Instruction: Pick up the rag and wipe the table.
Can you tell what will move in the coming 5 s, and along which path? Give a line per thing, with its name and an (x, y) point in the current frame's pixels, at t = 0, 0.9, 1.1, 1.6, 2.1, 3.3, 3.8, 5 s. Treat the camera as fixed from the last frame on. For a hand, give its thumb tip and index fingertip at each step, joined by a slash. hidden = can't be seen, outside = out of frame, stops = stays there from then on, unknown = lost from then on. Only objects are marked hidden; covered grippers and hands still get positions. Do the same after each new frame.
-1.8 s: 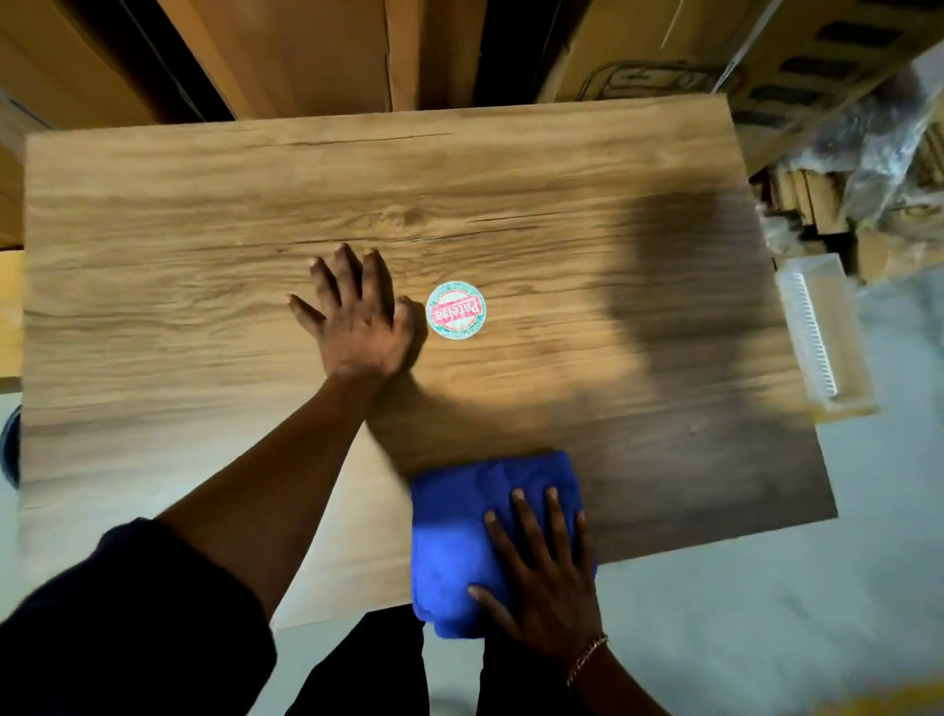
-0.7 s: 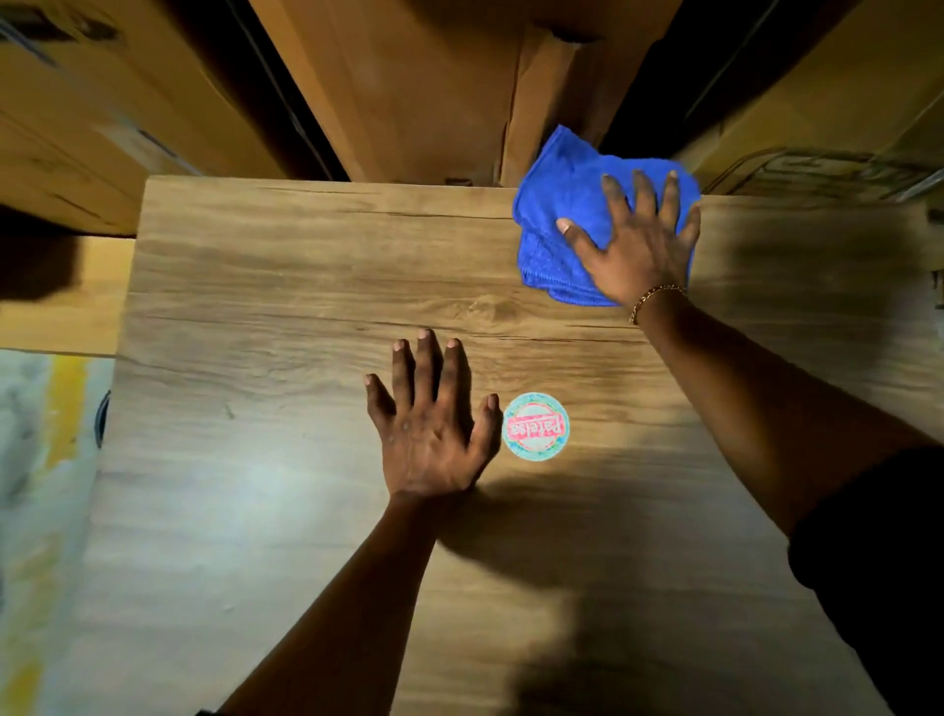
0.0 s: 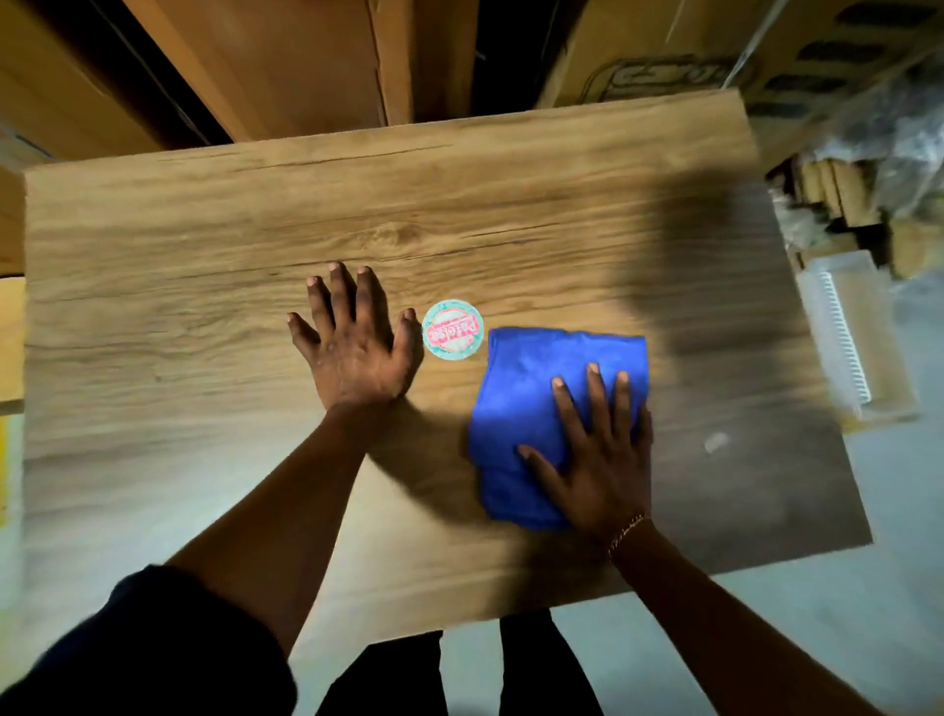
blue cloth rag: (561, 425) (535, 265) (529, 167) (548, 189) (603, 458) (577, 133) (607, 210) (689, 329)
left hand: (405, 316)/(361, 277) (464, 299)/(424, 256) (462, 298)/(421, 258) (474, 294)/(424, 254) (479, 304)/(449, 261) (495, 295)/(448, 249) (504, 295)/(452, 253) (513, 287)/(452, 249)
right hand: (528, 447)/(565, 385) (496, 285)/(523, 231) (493, 183)/(523, 140) (509, 208)/(541, 161) (569, 478)/(603, 411) (544, 135)/(572, 99) (575, 229)/(603, 178) (658, 347)/(687, 293)

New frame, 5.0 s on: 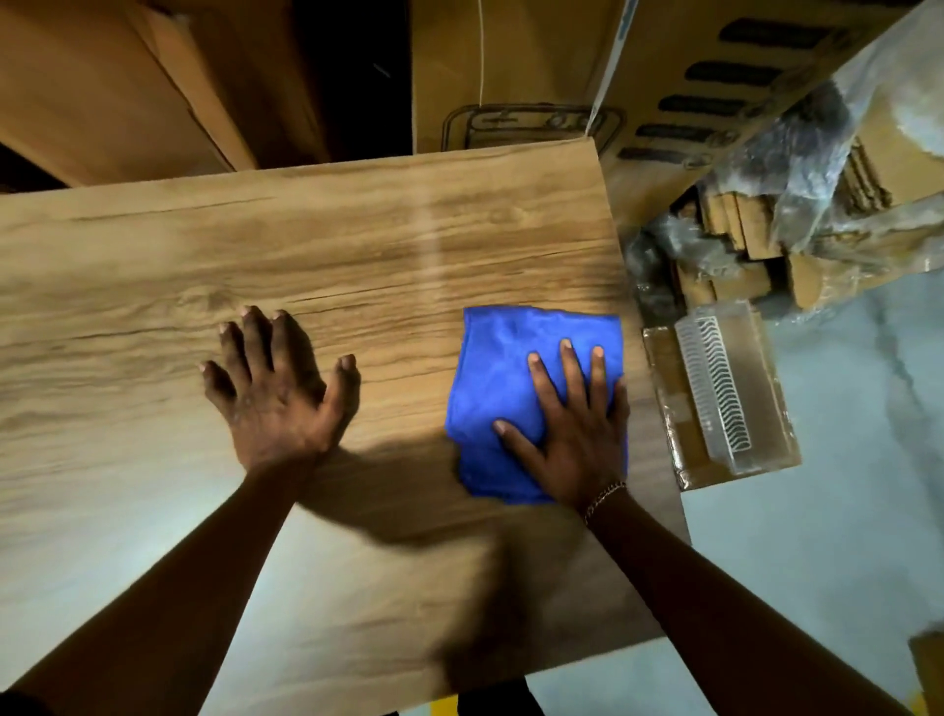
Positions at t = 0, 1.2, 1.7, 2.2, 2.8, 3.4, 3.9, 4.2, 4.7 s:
blue cloth rag: (537, 403) (565, 445) (594, 559) (560, 259) (530, 165) (587, 411) (590, 569) (491, 687) outside
left hand: (339, 362)/(275, 318) (353, 371)/(295, 320) (352, 368)/(299, 319) (350, 367)/(294, 318) (350, 369)/(293, 318) (352, 371)/(299, 322) (339, 479)/(307, 408) (330, 639)/(302, 539) outside
right hand: (502, 424)/(539, 362) (531, 464)/(573, 405) (558, 575)/(600, 506) (537, 276)/(577, 231) (501, 157)/(533, 139) (556, 430)/(594, 378) (563, 585)/(600, 531) (484, 702)/(490, 635) outside

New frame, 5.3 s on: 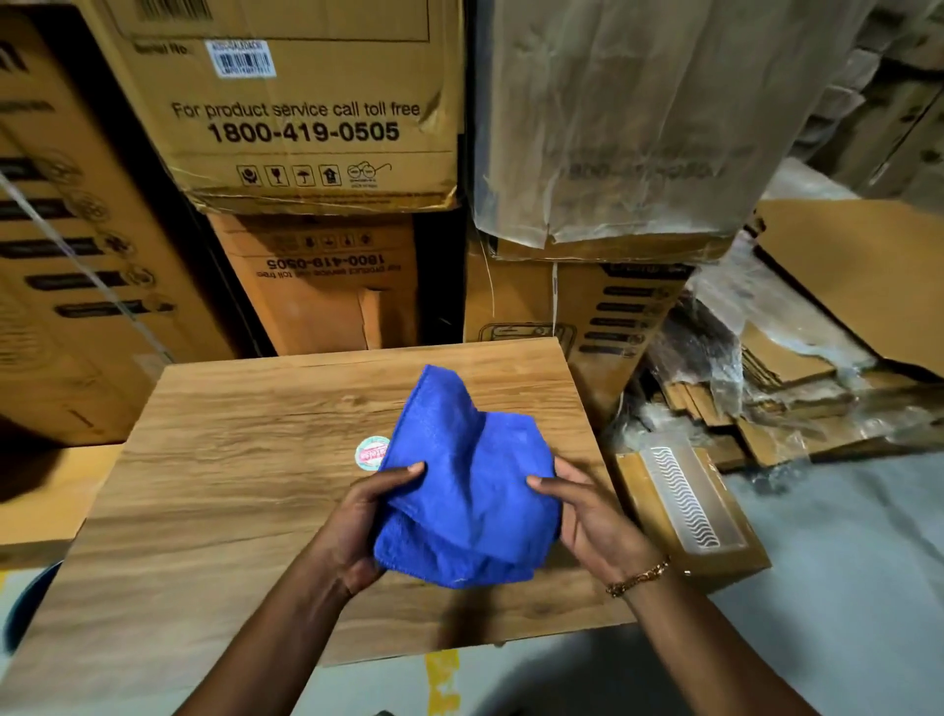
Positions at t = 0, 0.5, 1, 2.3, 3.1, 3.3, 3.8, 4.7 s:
blue cloth rag: (466, 487) (458, 472) (480, 504) (458, 525) (657, 518) (700, 506) (711, 475) (686, 487)
left hand: (439, 484)/(457, 468) (410, 485)/(420, 438) (438, 476)/(443, 458) (452, 466)/(471, 478) (636, 470)/(650, 479) (654, 475)/(654, 485) (621, 499)/(581, 465) (615, 502)/(576, 467)
right hand: (521, 486)/(510, 459) (510, 480)/(503, 426) (471, 525)/(471, 471) (470, 469)/(472, 464) (662, 516)/(651, 489) (714, 508)/(698, 479) (722, 478)/(707, 460) (665, 483)/(676, 476)

